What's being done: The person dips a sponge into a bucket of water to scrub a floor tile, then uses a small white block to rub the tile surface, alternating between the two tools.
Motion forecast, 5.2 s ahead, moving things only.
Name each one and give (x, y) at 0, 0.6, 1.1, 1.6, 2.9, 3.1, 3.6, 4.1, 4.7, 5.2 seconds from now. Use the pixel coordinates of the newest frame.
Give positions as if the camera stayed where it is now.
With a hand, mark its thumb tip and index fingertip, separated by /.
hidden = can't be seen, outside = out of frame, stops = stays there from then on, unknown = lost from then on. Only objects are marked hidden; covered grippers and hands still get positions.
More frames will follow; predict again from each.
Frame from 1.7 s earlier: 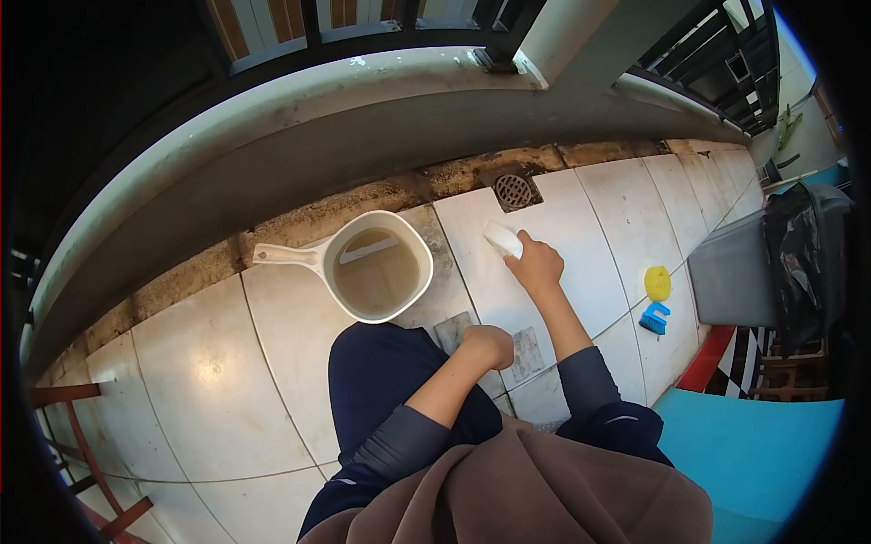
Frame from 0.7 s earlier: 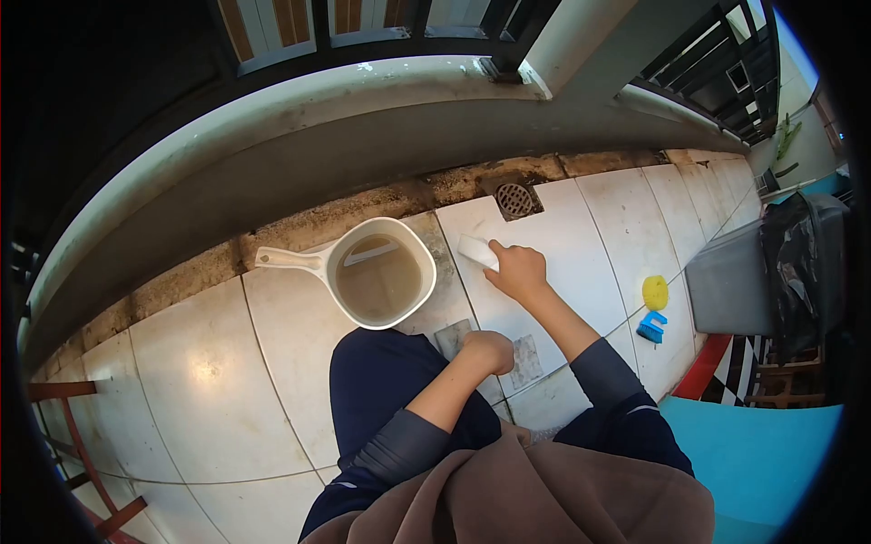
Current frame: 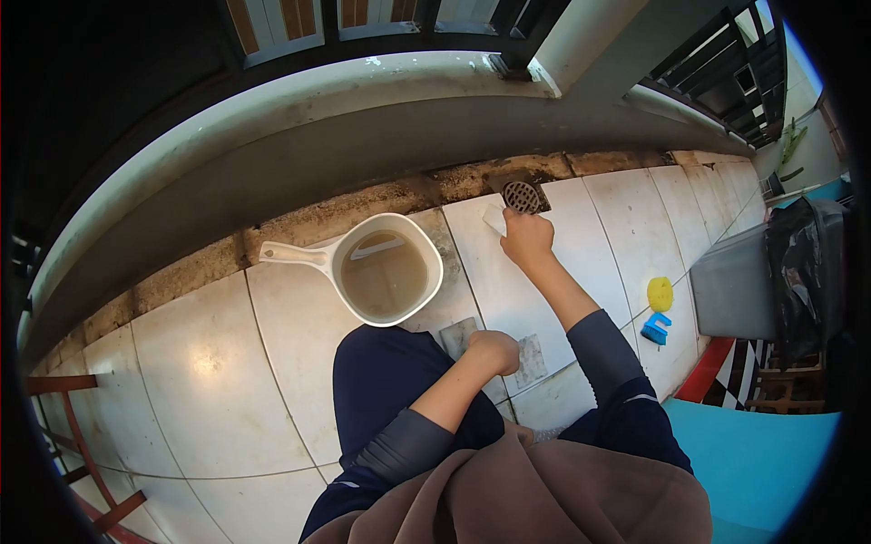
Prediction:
white cleaning block: (497, 220) (480, 232) (462, 221) (455, 220) (486, 196) (453, 205) (501, 248) (503, 205) (515, 208) (516, 212)
right hand: (506, 235)/(512, 218) (503, 237)/(502, 225) (481, 227)/(478, 211) (475, 224)/(472, 209) (498, 207)/(498, 190) (475, 219)/(476, 200) (513, 270)/(519, 251) (515, 225)/(521, 206) (531, 224)/(531, 204) (532, 230)/(533, 210)

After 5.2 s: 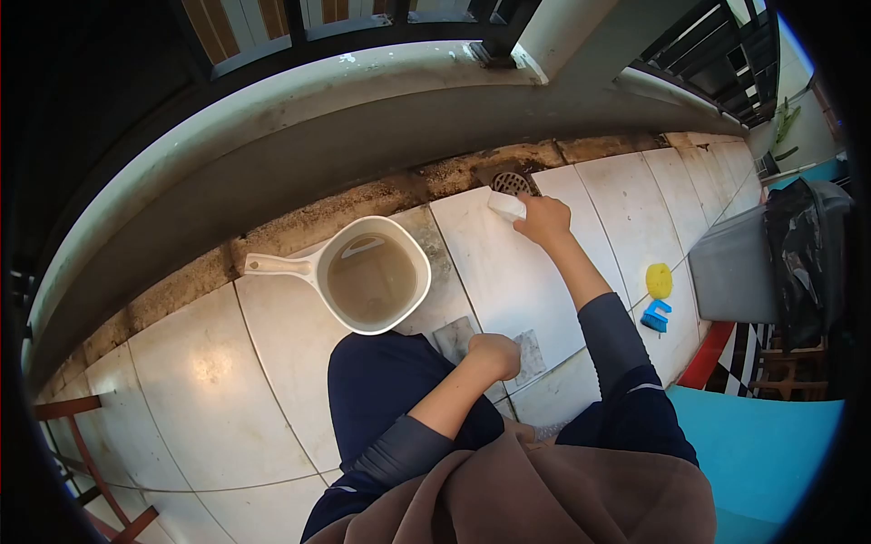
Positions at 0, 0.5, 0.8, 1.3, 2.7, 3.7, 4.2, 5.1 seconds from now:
white cleaning block: (506, 205) (518, 226) (502, 210) (519, 216) (515, 226) (529, 379) (558, 374) (502, 208)
left hand: (506, 364)/(497, 365) (504, 365)/(500, 366) (504, 363)/(495, 365) (503, 364)/(494, 365) (498, 363)/(499, 360) (528, 454)/(515, 452) (539, 445)/(524, 445) (514, 403)/(499, 406)
right hand: (523, 223)/(524, 203) (532, 245)/(534, 223) (517, 229)/(519, 207) (529, 237)/(535, 218) (529, 245)/(531, 227) (526, 399)/(536, 371) (554, 394)/(563, 370) (507, 228)/(518, 209)

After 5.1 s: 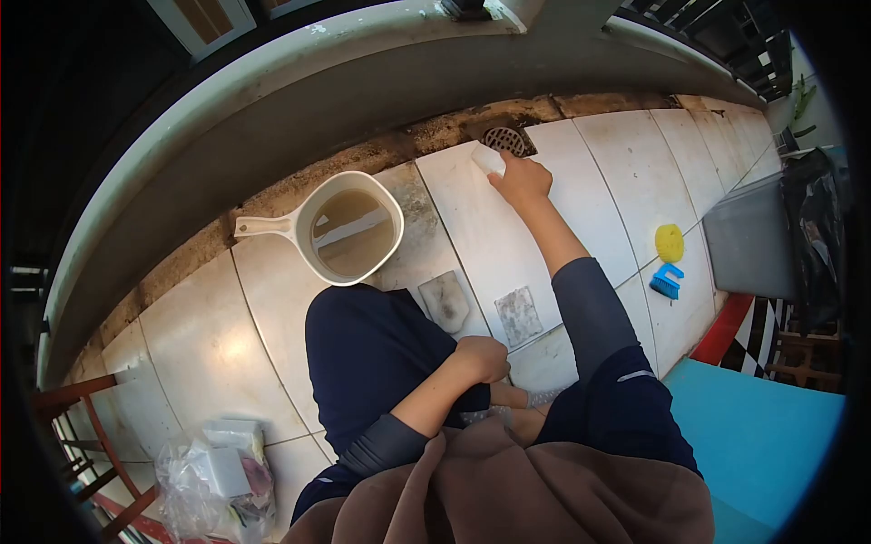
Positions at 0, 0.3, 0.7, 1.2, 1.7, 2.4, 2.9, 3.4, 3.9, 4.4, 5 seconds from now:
white cleaning block: (489, 160) (527, 269) (509, 178) (526, 279) (476, 149) (476, 223) (461, 210) (437, 189) (479, 245) (450, 163) (477, 257)
right hand: (494, 180)/(507, 161) (530, 291)/(543, 261) (511, 197)/(525, 174) (532, 301)/(542, 267) (487, 166)/(493, 147) (484, 246)/(491, 215) (473, 234)/(477, 204) (447, 210)/(456, 183) (489, 270)/(497, 237) (463, 183)/(468, 162) (487, 283)/(495, 247)

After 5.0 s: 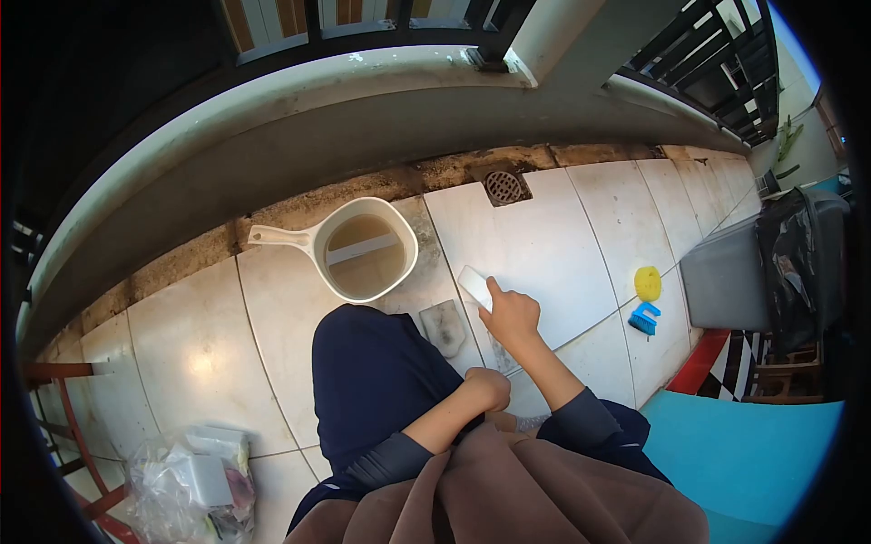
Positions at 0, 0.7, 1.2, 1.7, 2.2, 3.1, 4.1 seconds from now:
white cleaning block: (476, 288) (487, 299) (471, 194) (513, 302) (502, 220) (604, 355) (542, 378)
left hand: (502, 399)/(490, 398) (497, 398)/(486, 398) (491, 399)/(489, 396) (492, 401)/(491, 400) (494, 397)/(486, 396) (502, 403)/(497, 391) (499, 380)/(508, 358)
right hand: (484, 312)/(493, 280) (491, 325)/(504, 293) (476, 212)/(486, 192) (517, 327)/(530, 297) (508, 242)/(517, 218) (620, 361)/(595, 358) (544, 393)/(551, 370)

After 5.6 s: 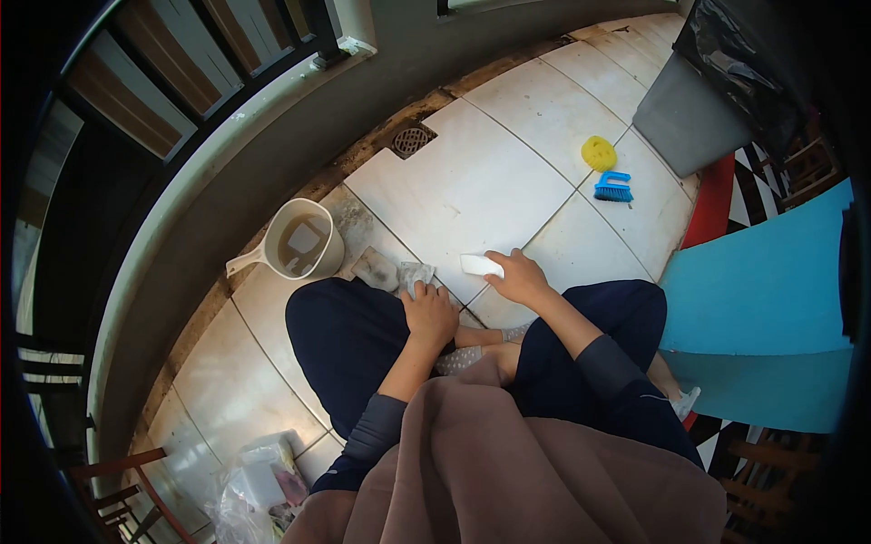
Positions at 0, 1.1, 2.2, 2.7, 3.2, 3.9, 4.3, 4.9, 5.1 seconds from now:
white cleaning block: (482, 265) (458, 270) (497, 266) (490, 279) (505, 261) (490, 273) (484, 258) (560, 250) (560, 250)
left hand: (450, 305)/(441, 300) (474, 330)/(465, 335) (481, 330)/(470, 334) (484, 331)/(473, 335) (485, 333)/(473, 336) (481, 332)/(471, 334) (482, 330)/(470, 333) (450, 327)/(442, 339) (419, 319)/(421, 332)
right hand: (491, 275)/(492, 252) (467, 283)/(469, 265) (503, 278)/(506, 258) (496, 292)/(498, 269) (512, 273)/(514, 252) (499, 286)/(500, 263) (491, 269)/(498, 250) (489, 265)/(497, 249) (404, 287)/(401, 275)

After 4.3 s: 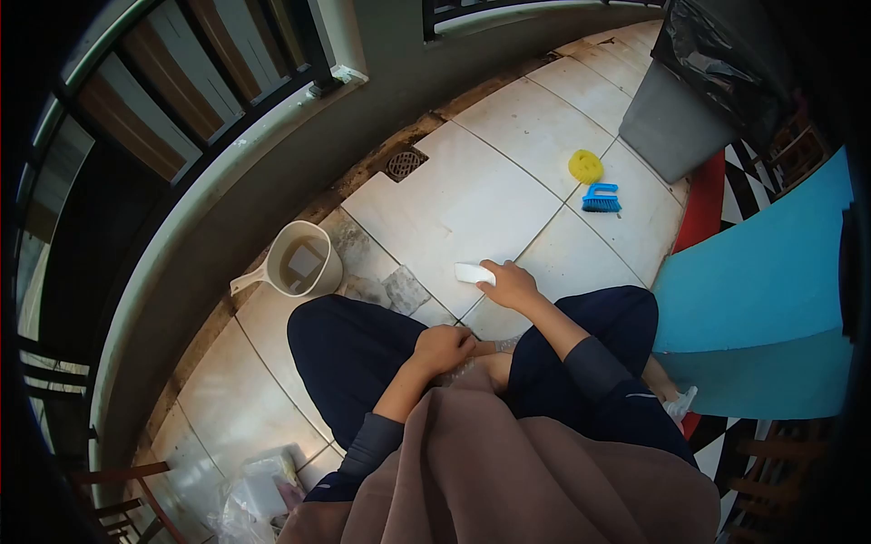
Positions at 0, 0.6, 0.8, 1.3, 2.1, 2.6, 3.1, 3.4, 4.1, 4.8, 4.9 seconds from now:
white cleaning block: (475, 273) (549, 262) stops
dirty gray square sponge: (404, 290) (404, 290) (395, 284) (311, 236) (298, 267) (292, 267) (295, 261) (312, 278) (280, 251) stops
left hand: (473, 340)/(463, 345) (441, 338)/(435, 349) (412, 331)/(414, 343) (341, 272)/(350, 277) (311, 281)/(319, 286) stops
right hand: (482, 282)/(487, 265) (480, 279)/(486, 263) (399, 303)/(396, 291) (306, 238)/(308, 229) (290, 270)/(289, 259) (294, 260)/(283, 260) (291, 255)/(287, 251) (317, 275)/(310, 272) (262, 260)/(275, 257) (263, 246)/(285, 258) (263, 247)/(283, 259)

